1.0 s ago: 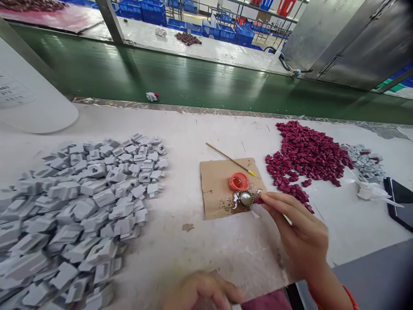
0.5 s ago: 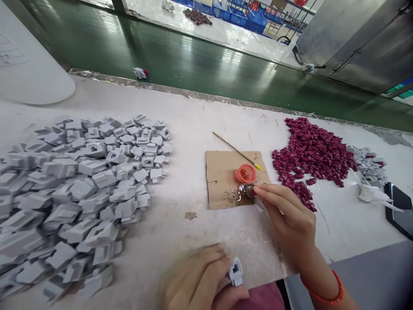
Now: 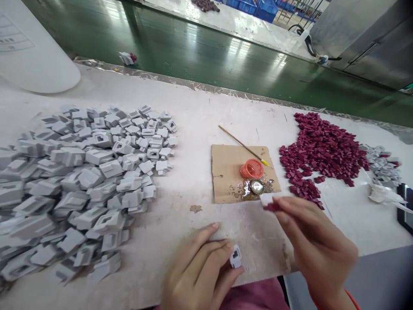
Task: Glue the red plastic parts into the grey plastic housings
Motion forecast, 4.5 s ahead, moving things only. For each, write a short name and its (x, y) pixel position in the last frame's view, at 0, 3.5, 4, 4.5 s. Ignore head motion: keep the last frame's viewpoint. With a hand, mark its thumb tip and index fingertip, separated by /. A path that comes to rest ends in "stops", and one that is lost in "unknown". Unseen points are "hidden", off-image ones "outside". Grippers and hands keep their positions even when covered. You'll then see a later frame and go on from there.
red plastic part: hidden (305, 237) (299, 226) (263, 189)
right hand: (275, 216)/(275, 210) (307, 237)/(304, 226) (305, 225)/(303, 217) (272, 195)/(265, 189)

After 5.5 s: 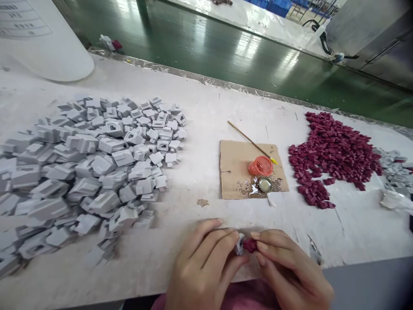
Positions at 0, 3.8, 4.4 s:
red plastic part: hidden (278, 191) (243, 242)
left hand: (242, 253)/(242, 241) (229, 258)/(232, 233) (224, 256)/(230, 240)
right hand: (260, 254)/(256, 249) (283, 200)/(284, 192) (252, 250)/(248, 245)

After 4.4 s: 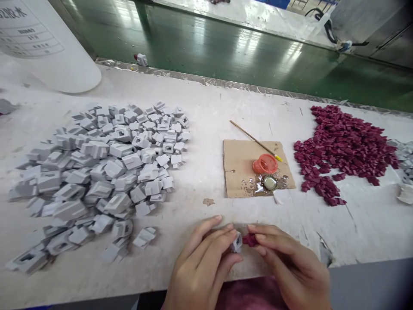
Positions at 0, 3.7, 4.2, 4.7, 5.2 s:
grey plastic housing: (145, 237) hidden hidden (236, 255) (234, 244)
red plastic part: hidden (284, 185) (277, 182) (289, 187) (268, 238)
right hand: (259, 247)/(255, 242) (295, 190)/(286, 183) (287, 188)/(277, 180) (297, 193)/(297, 183) (276, 240)/(274, 235)

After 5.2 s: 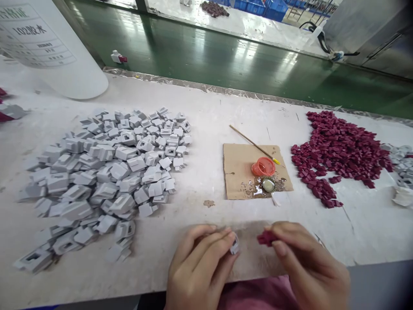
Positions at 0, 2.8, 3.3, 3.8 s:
left hand: (230, 252)/(237, 242) outside/(225, 284) unknown

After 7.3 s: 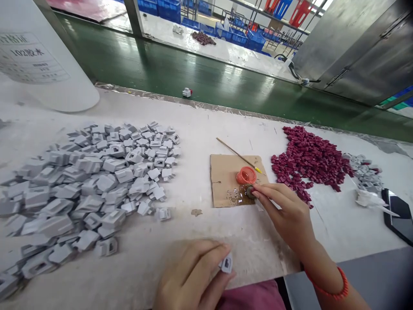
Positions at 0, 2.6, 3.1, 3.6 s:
grey plastic housing: (163, 214) (176, 226) hidden hidden
left hand: (221, 264)/(230, 252) (174, 227)/(184, 223) unknown

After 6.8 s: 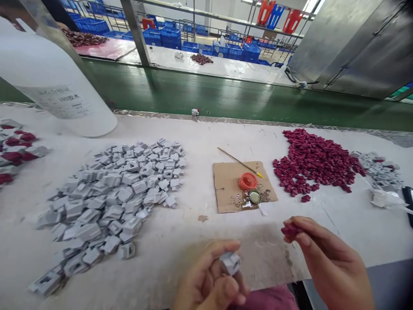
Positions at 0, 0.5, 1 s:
red plastic part: (290, 231) (263, 196) (263, 200)
right hand: (295, 235)/(293, 220) (269, 199)/(263, 194) (271, 208)/(265, 197)

